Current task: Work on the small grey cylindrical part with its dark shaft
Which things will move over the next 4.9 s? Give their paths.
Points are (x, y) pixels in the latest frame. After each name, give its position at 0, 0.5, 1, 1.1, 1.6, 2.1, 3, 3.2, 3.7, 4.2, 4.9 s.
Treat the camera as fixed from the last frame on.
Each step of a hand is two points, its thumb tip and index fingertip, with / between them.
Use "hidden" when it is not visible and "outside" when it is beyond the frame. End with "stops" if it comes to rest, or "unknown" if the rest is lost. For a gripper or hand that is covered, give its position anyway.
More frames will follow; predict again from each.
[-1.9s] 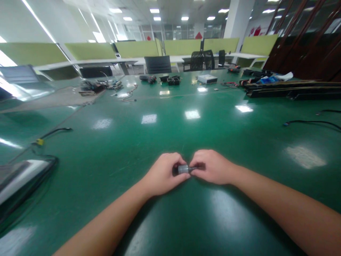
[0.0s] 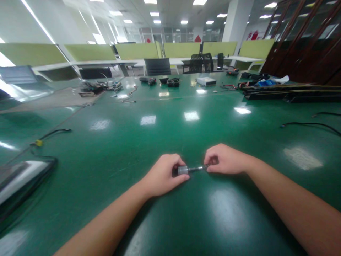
small clear cap: (208, 166) (198, 166) (197, 168) (196, 168) (195, 169) (203, 167) (207, 166) (197, 168) (198, 167) (198, 166) (202, 166)
right hand: (208, 170)/(206, 169) (195, 171)/(192, 169) (194, 172)/(192, 171) (194, 172)/(192, 171) (193, 174)/(190, 173) (202, 172)/(200, 170) (205, 172)/(203, 170) (196, 172)/(193, 170) (196, 172)/(192, 171) (197, 172)/(193, 171) (200, 171)/(198, 170)

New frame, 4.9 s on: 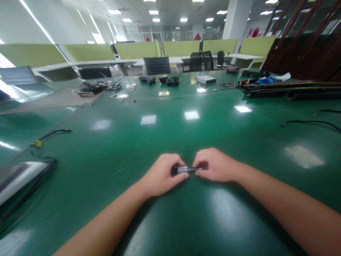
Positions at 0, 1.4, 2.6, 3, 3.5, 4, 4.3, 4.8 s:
small clear cap: (200, 168) (194, 168) (209, 162) (194, 168) (194, 168) (195, 169) (200, 168) (206, 166)
right hand: (198, 173)/(195, 172) (191, 173)/(189, 171) (208, 167)/(206, 165) (192, 174)/(190, 172) (192, 173)/(189, 172) (193, 173)/(191, 172) (198, 173)/(196, 171) (207, 171)/(205, 170)

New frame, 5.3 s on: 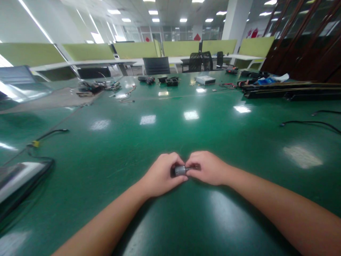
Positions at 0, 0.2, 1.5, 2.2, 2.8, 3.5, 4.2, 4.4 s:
small clear cap: (191, 169) (190, 169) (199, 169) (198, 167) (191, 170) (194, 171) (201, 168) (199, 169)
right hand: (187, 174)/(185, 172) (187, 173)/(185, 172) (197, 175)/(196, 172) (197, 173)/(196, 171) (188, 174)/(185, 173) (191, 175)/(188, 173) (201, 174)/(200, 172) (195, 177)/(194, 173)

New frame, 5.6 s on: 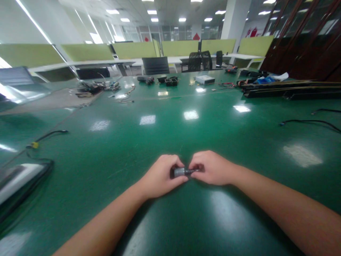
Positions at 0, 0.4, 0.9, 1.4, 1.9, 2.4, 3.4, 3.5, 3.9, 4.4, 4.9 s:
small clear cap: (196, 171) (201, 169) (198, 170) (191, 170) (192, 171) (198, 170) (196, 171) (191, 171) (191, 171) (194, 171) (204, 168)
right hand: (194, 175)/(191, 173) (200, 175)/(198, 173) (196, 176)/(194, 174) (189, 174)/(185, 173) (189, 176)/(187, 173) (195, 176)/(193, 174) (193, 177)/(192, 174) (188, 177)/(187, 174) (188, 177)/(186, 174) (191, 176)/(189, 174) (203, 174)/(203, 173)

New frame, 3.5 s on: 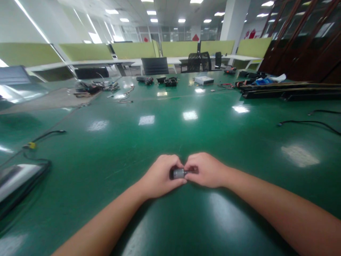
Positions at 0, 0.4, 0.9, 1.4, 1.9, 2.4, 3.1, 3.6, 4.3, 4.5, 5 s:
small clear cap: (190, 172) (190, 172) (193, 171) (203, 169) (194, 170) (190, 170) (193, 171) (199, 171) (195, 172) (189, 172) (189, 171)
right hand: (187, 177)/(186, 174) (187, 177)/(185, 175) (190, 177)/(188, 174) (202, 175)/(201, 174) (190, 176)/(189, 174) (190, 175)/(184, 174) (192, 176)/(188, 174) (198, 176)/(195, 174) (193, 177)/(191, 174) (187, 176)/(185, 174) (188, 176)/(185, 174)

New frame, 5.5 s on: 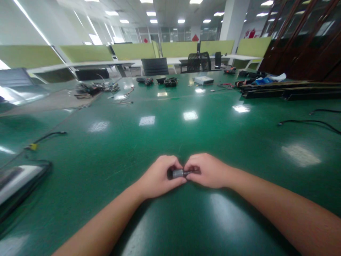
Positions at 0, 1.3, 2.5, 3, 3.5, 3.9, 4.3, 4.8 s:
small clear cap: (190, 172) (199, 170) (193, 171) (198, 171) (202, 171) (198, 169) (189, 170) (189, 171)
right hand: (189, 177)/(187, 175) (197, 177)/(195, 174) (191, 176)/(189, 174) (197, 176)/(195, 174) (203, 176)/(200, 175) (197, 174)/(196, 172) (186, 176)/(185, 174) (186, 176)/(185, 173)

